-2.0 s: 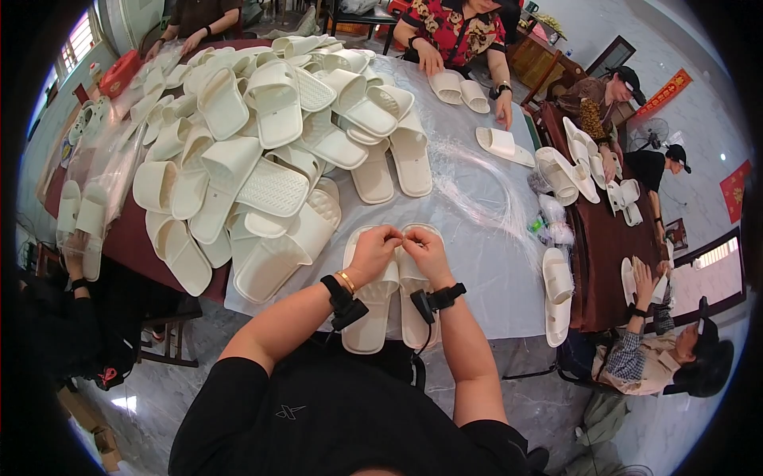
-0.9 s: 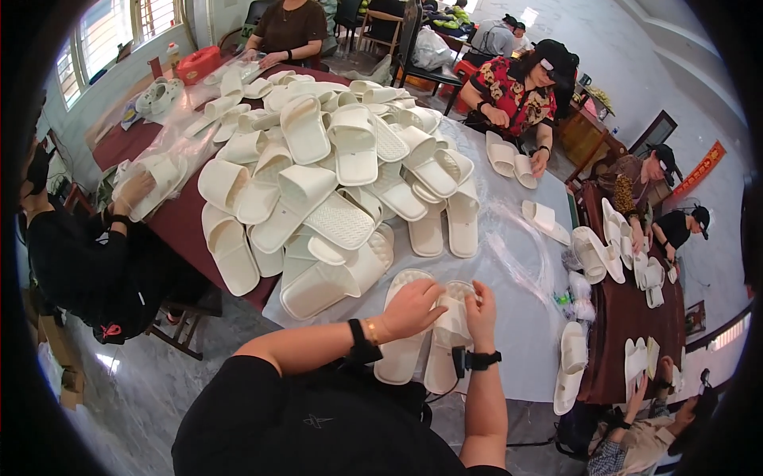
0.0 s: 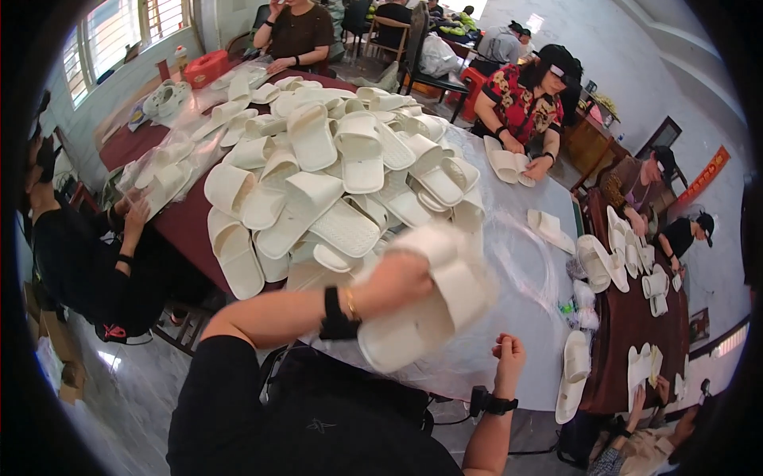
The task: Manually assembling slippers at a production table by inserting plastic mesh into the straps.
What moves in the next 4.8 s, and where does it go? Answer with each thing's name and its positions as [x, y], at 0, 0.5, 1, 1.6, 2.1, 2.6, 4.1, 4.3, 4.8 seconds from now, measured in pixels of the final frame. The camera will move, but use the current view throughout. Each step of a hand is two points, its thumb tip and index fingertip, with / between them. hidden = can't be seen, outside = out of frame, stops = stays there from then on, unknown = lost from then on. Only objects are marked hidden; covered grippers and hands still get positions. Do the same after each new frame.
white slipper: [411, 256] [322, 125] [322, 142] stops
white slipper: [429, 314] [369, 146] [375, 153] stops
white slipper: [571, 392] [574, 383] [567, 384] [458, 340] [449, 337] [418, 353] [410, 314] stops
white slipper: [576, 357] [577, 353] [573, 352] [514, 309] [518, 308] [543, 309] [460, 335] stops
left hand: [428, 279]/[420, 276] [332, 161]/[330, 141] [380, 240]/[389, 226] [431, 391]/[451, 344] [428, 390]/[441, 344] [408, 322]/[418, 319] [419, 326]/[433, 299] [450, 330]/[466, 300] [457, 329]/[463, 306]
right hand: [508, 337]/[500, 337] [557, 369]/[565, 368] [563, 369]/[567, 370] [505, 312]/[500, 313] [509, 313]/[506, 313] [528, 329]/[528, 334] [509, 313]/[511, 311] [509, 317]/[510, 316] [514, 303]/[518, 299]

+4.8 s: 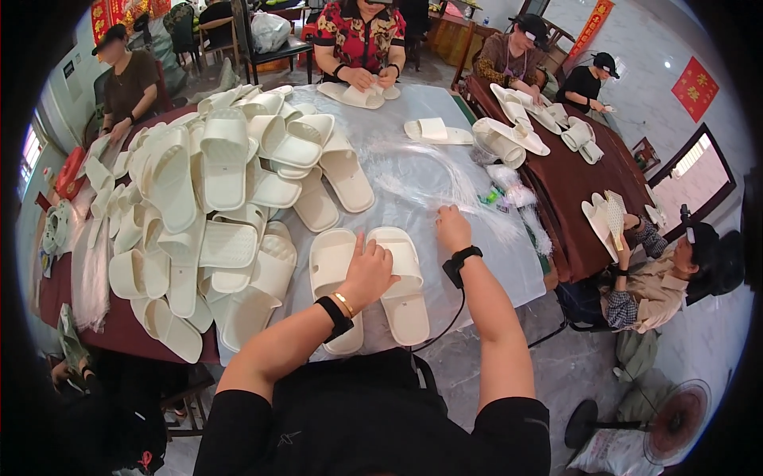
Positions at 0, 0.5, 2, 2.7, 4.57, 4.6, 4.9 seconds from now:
thin clear plastic tie: hidden hidden [436, 239] [338, 279] [381, 274] stops
left hand: [392, 276]/[385, 252] [376, 283]/[376, 256] [373, 285]/[370, 256] [324, 252]/[324, 243] [381, 250]/[379, 252] [381, 251]/[380, 253] [390, 261]/[389, 263]
right hand: [439, 221]/[441, 215] [435, 207]/[434, 206] [443, 231]/[442, 217] [346, 300]/[344, 290] [389, 313]/[385, 308] stops

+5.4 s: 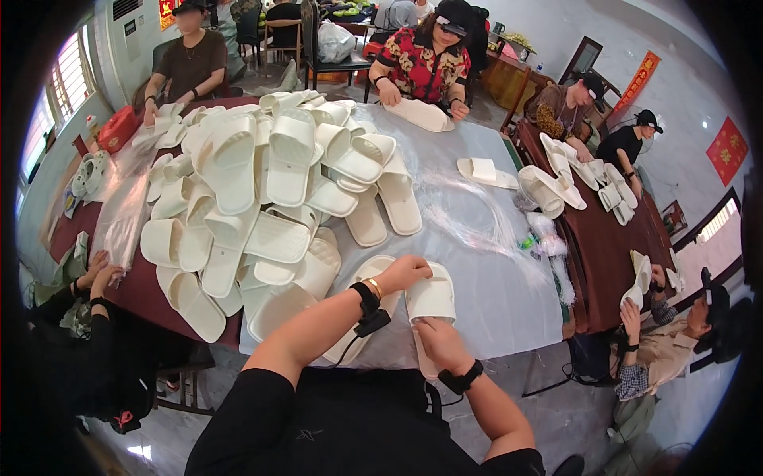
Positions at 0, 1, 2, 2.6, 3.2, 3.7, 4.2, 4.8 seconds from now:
thin clear plastic tie: [423, 288] [404, 270] [404, 273] [406, 275] stops
left hand: [429, 275]/[429, 279] [398, 265]/[402, 263] [396, 269]/[397, 270] [400, 274]/[398, 273] [398, 274]/[397, 272] [399, 275]/[397, 273] [400, 277]/[399, 275] [408, 281]/[404, 279]
right hand: [421, 335]/[417, 326] [416, 279]/[409, 273] [412, 279]/[413, 276] stops

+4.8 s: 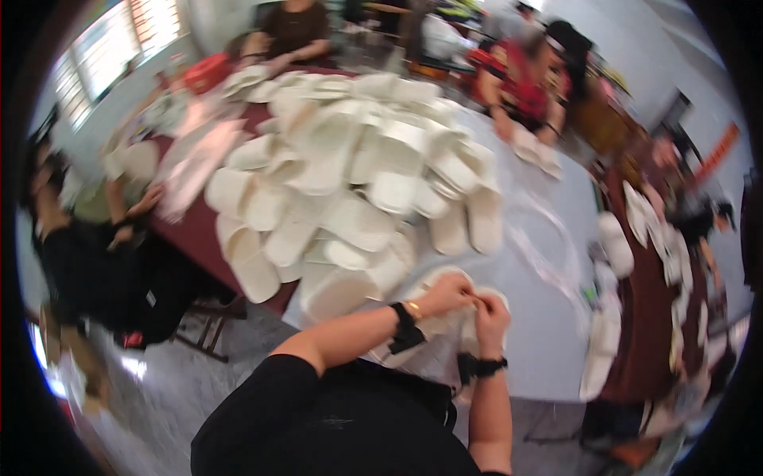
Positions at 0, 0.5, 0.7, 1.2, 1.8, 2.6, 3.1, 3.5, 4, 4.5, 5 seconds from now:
white slipper: [415, 315] [415, 315] [415, 315] [415, 315] [429, 297] [293, 114] [310, 126] [264, 151] [251, 134] hidden hidden
white slipper: [482, 339] [482, 339] [482, 339] [482, 339] [461, 340] [333, 130] [354, 150] [319, 147] [321, 132] stops
white slipper: [598, 363] [598, 363] [598, 363] [598, 363] [598, 363] [598, 363] [623, 351] [604, 336] [603, 316] [509, 296] [466, 300]
white slipper: [604, 330] [604, 330] [604, 330] [604, 330] [604, 330] [604, 330] [627, 323] [620, 325] [630, 316] [467, 329] [433, 364]
left hand: [471, 298]/[467, 295] [476, 294]/[474, 292] [476, 298]/[472, 295] [473, 287]/[470, 280] [452, 325]/[444, 318] [308, 114]/[302, 115] [299, 149]/[293, 146] [288, 137]/[289, 135] [267, 123]/[262, 119] [408, 291]/[412, 279] [443, 318]/[456, 324]
right hand: [478, 300]/[478, 299] [481, 297]/[482, 295] [480, 298]/[482, 296] [502, 297]/[506, 289] [502, 330]/[499, 328] [549, 347]/[547, 345] [593, 342]/[595, 345] [622, 339]/[620, 338] [640, 343]/[635, 341] [512, 340]/[523, 336] [481, 360]/[482, 349]

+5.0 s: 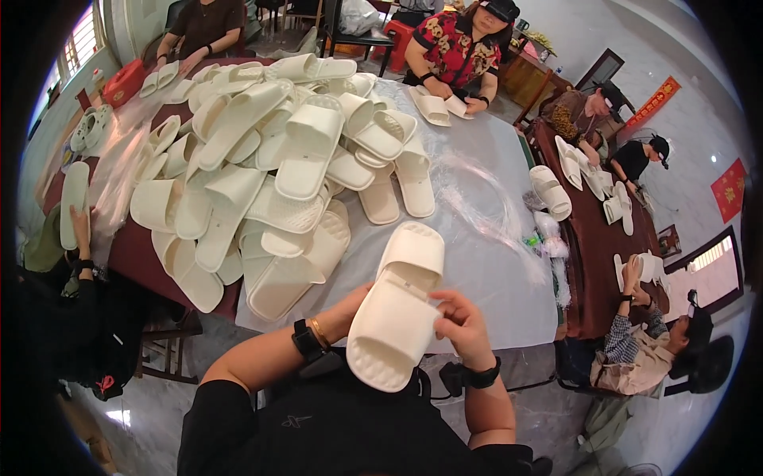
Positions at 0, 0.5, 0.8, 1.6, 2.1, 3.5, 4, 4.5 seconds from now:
white slipper: [409, 264] [387, 266] [382, 276] [383, 283] [378, 288] stops
white slipper: [391, 333] [499, 281] [453, 286] [429, 292] stops
thin clear plastic tie: hidden hidden hidden hidden hidden [455, 254] [443, 259] [430, 235]
left hand: [390, 287]/[404, 290] [372, 268]/[379, 267] [368, 277]/[370, 278] [381, 300]/[376, 256] [373, 305]/[369, 261] [455, 244]/[454, 249] [444, 248]/[443, 253] [426, 238]/[421, 244]
right hand: [438, 320]/[436, 309] [514, 309]/[506, 301] [462, 303]/[458, 289] [418, 304]/[450, 272] [476, 263]/[478, 254] [459, 252]/[459, 254] [448, 259]/[455, 241] [456, 246]/[463, 231]

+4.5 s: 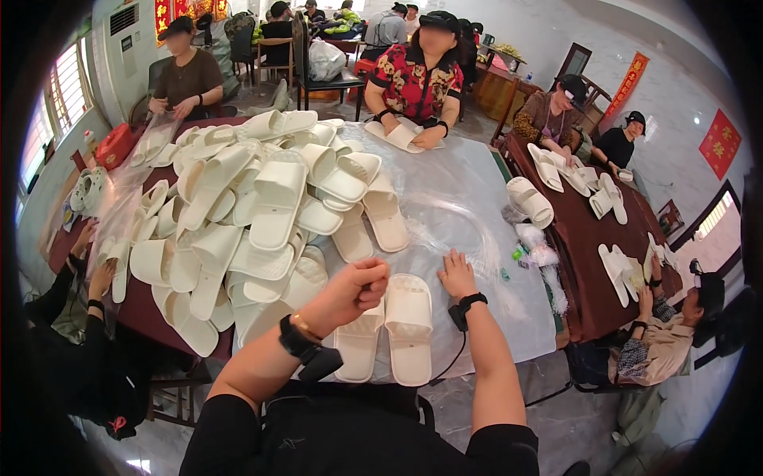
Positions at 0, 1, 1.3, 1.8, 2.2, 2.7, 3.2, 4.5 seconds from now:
thin clear plastic tie: [389, 267] [359, 381] [366, 395] [374, 340] [386, 338] [389, 323] [395, 322] [375, 344]
left hand: [385, 270]/[382, 276] [333, 344]/[332, 350] [337, 373]/[331, 380] [348, 335]/[341, 340] [362, 371]/[370, 353] [363, 360]/[370, 329] [378, 352]/[378, 319] [360, 362]/[361, 355]
right hand: [439, 273]/[445, 257] [390, 380]/[391, 376] [391, 387]/[393, 382] [402, 347]/[401, 339] [402, 344]/[401, 324] [417, 336]/[414, 322] [414, 332]/[413, 327] [394, 351]/[393, 348]

